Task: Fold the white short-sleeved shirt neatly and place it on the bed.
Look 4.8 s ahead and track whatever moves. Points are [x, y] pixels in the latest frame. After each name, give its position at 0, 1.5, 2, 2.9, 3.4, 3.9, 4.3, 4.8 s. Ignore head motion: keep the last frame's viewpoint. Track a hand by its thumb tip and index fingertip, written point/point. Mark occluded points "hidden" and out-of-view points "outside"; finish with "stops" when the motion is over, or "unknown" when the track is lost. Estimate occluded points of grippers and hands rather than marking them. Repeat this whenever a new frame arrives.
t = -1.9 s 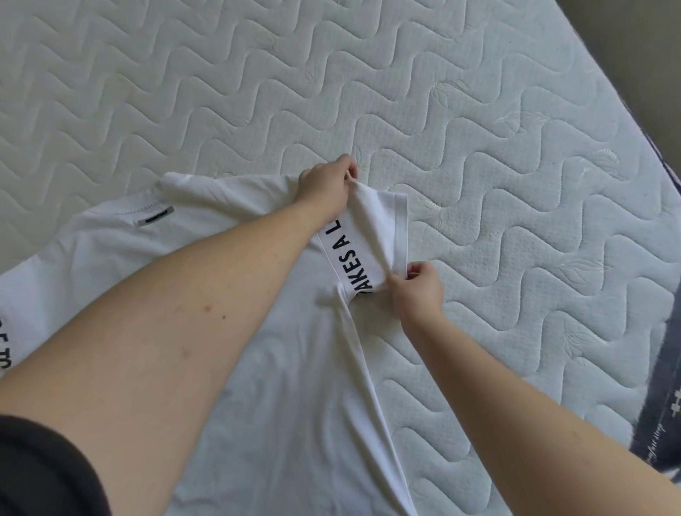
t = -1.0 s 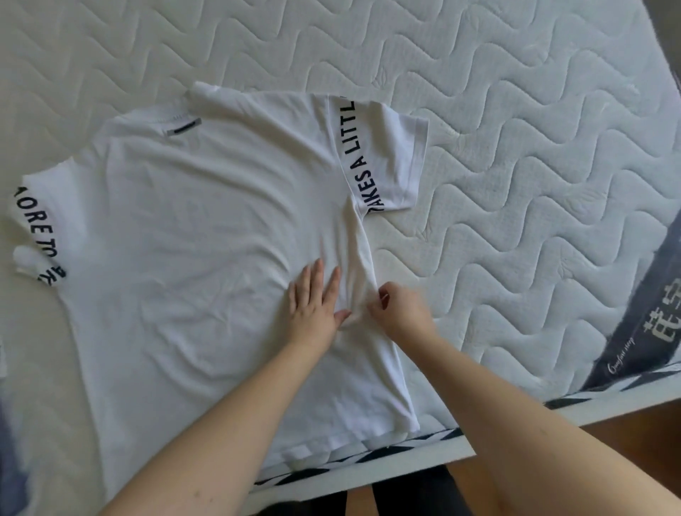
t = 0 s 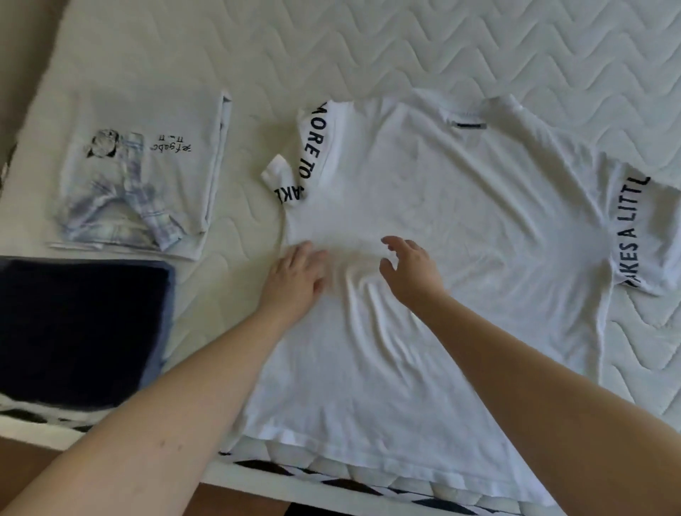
white short-sleeved shirt with black lettering: [436, 293] [422, 255] [420, 247] [420, 267] [401, 296] [436, 303] [475, 299] [467, 288]
left hand: [321, 280]/[323, 250] [271, 148]/[256, 119] [255, 125]/[247, 125] [224, 190]/[216, 185] [286, 312]/[266, 321] [322, 347]/[319, 308] [389, 387]/[393, 338] [388, 408]/[370, 404]
right hand: [385, 258]/[384, 239] [301, 194]/[299, 169] [300, 189]/[304, 157] [265, 207]/[267, 182] [265, 191]/[264, 191] [349, 174]/[347, 176] [442, 225]/[453, 212] [408, 226]/[408, 192]

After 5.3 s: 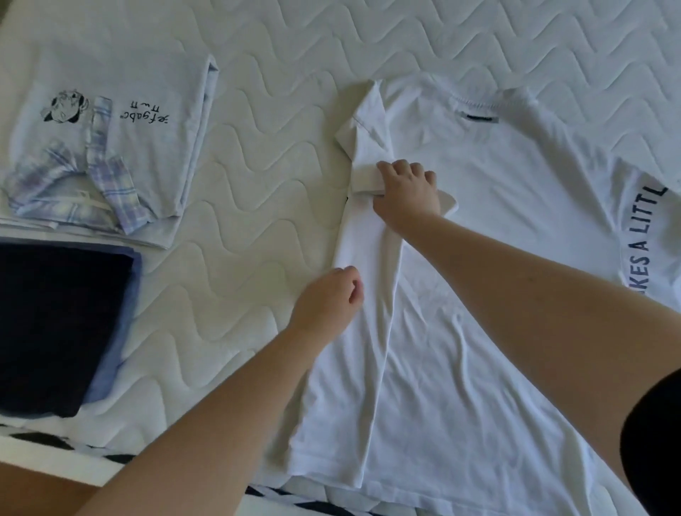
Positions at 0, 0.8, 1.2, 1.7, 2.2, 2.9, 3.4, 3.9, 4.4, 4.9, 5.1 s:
white short-sleeved shirt with black lettering: [473, 293] [471, 272] [476, 277] [485, 288] [479, 297] [484, 303] [484, 303] [484, 303] [498, 311] [501, 307] [496, 305]
left hand: [356, 285]/[354, 288] [414, 158]/[409, 120] [413, 161]/[408, 125] [417, 175]/[414, 134] [399, 251]/[407, 236] [399, 297]/[406, 254] [387, 468]/[377, 419] [460, 419]/[462, 401] [662, 318]/[665, 299] outside [661, 277]/[669, 253]
right hand: [386, 192]/[384, 167] [498, 176]/[493, 183] [460, 207]/[469, 209] [448, 230]/[452, 263] [436, 260]/[446, 276] [470, 316]/[466, 298] [449, 432]/[457, 383] [559, 426]/[578, 390] [599, 440]/[590, 437] [585, 433]/[577, 444] [572, 448]/[567, 447]

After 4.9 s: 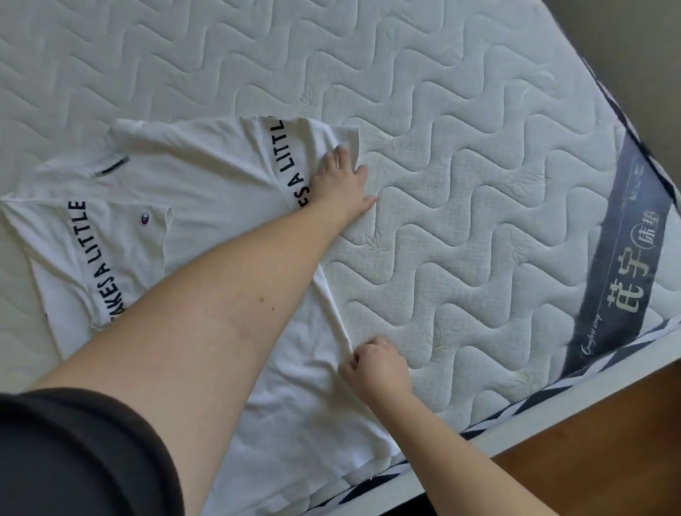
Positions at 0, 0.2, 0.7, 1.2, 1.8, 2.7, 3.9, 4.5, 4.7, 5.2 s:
white short-sleeved shirt with black lettering: [213, 314] [209, 314] [186, 327] [171, 339] [164, 329] [141, 345] [154, 369] [142, 356] [127, 360] [160, 341]
left hand: [372, 195]/[354, 166] [333, 188]/[328, 163] [214, 173]/[206, 124] [121, 231]/[91, 191] [123, 263]/[84, 221] [263, 490]/[259, 493] [275, 493]/outside [178, 467]/[183, 480] [149, 443]/[154, 456] [106, 255]/[91, 238]
right hand: [350, 357]/[358, 366] [349, 376]/[357, 373] [309, 400]/[303, 389] [258, 445]/[243, 400] [274, 488]/[265, 486] [313, 505]/[313, 460] [342, 489]/[344, 456] [272, 480]/[276, 463] [239, 450]/[253, 445] [191, 325]/[194, 303]

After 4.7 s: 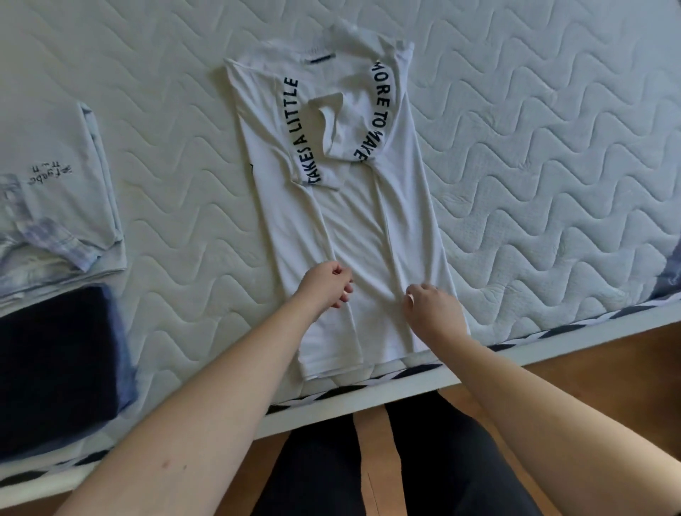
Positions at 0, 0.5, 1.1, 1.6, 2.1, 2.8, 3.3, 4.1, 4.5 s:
white short-sleeved shirt with black lettering: [346, 202] [354, 201] [348, 204] [349, 203] [348, 205] [349, 193] [349, 191] [350, 180] [346, 188]
left hand: [345, 272]/[349, 281] [338, 120]/[319, 106] [327, 101]/[321, 99] [292, 126]/[288, 124] [307, 147]/[288, 130] [363, 76]/[354, 55] [392, 56]/[382, 36] [374, 55]/[378, 33] [336, 140]/[331, 114]
right hand: [411, 293]/[413, 297] [383, 194]/[377, 182] [342, 151]/[344, 161] [359, 172]/[354, 173] [342, 190]/[340, 201] [379, 155]/[380, 170] [398, 133]/[404, 130] [408, 139]/[410, 129] [361, 159]/[363, 131]

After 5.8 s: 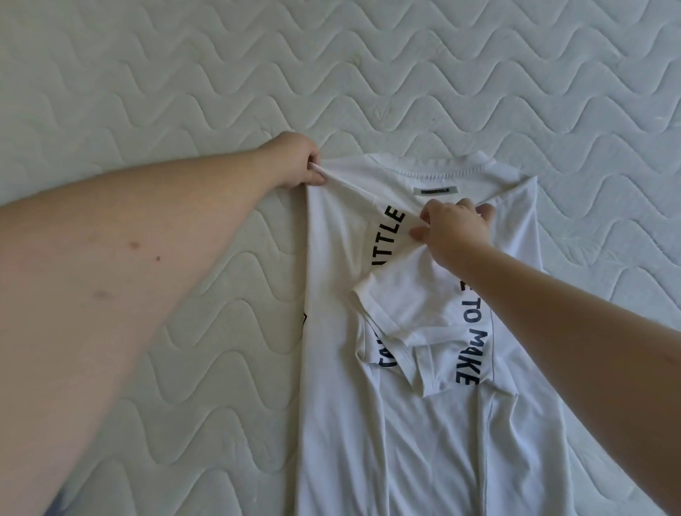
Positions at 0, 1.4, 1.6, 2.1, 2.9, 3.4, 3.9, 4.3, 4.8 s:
white short-sleeved shirt with black lettering: [431, 383] [435, 421] [435, 421] [435, 421] [438, 444] [434, 449] [440, 458] [442, 466] outside
left hand: [325, 181]/[311, 173] [371, 335]/[354, 289] [393, 379]/[383, 355] outside outside outside outside outside outside
right hand: [413, 221]/[424, 216] [404, 417]/[406, 363] [428, 473]/[421, 418] outside outside outside outside outside outside

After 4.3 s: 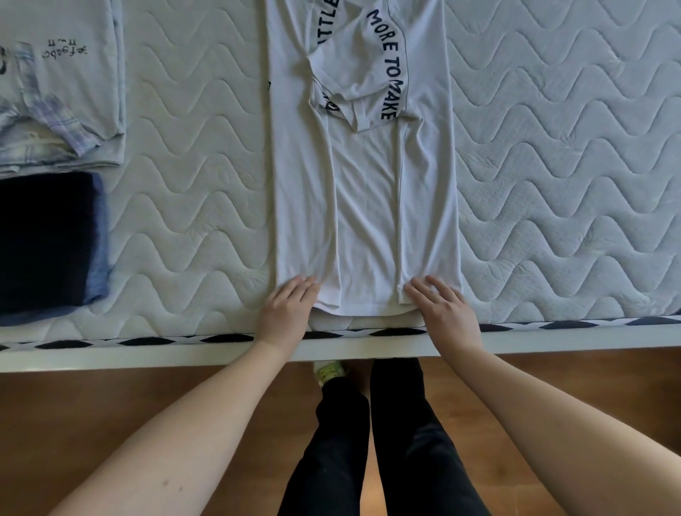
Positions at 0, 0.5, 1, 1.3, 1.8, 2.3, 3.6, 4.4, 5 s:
white short-sleeved shirt with black lettering: [364, 138] [364, 193] [379, 283] [408, 358] [398, 264] [368, 199] [369, 200] [367, 124] outside
left hand: [298, 301]/[312, 288] [284, 375]/[306, 353] [257, 453]/[296, 430] outside/[325, 501] [277, 381]/[308, 349] [262, 184]/[298, 185] [313, 126]/[307, 107] [276, 35]/[278, 28] [243, 17]/outside
right hand: [436, 315]/[412, 288] [452, 370]/[423, 354] [527, 468]/[467, 421] outside/[531, 500] [588, 373]/[523, 333] [494, 157]/[434, 162] [407, 124]/[413, 102] [450, 15]/outside outside

